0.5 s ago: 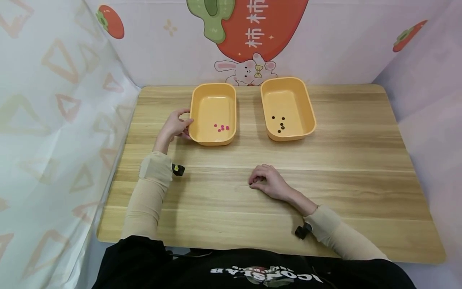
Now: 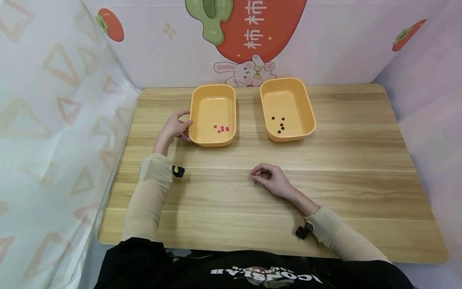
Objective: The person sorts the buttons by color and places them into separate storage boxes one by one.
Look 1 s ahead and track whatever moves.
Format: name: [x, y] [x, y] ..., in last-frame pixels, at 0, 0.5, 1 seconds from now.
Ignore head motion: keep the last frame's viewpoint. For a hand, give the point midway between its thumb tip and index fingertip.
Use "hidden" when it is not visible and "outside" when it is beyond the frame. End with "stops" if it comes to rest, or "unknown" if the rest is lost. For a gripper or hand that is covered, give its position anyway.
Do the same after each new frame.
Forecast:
small black button: hidden [264, 165] [285, 136]
right hand: [252, 178] [264, 167] [286, 139]

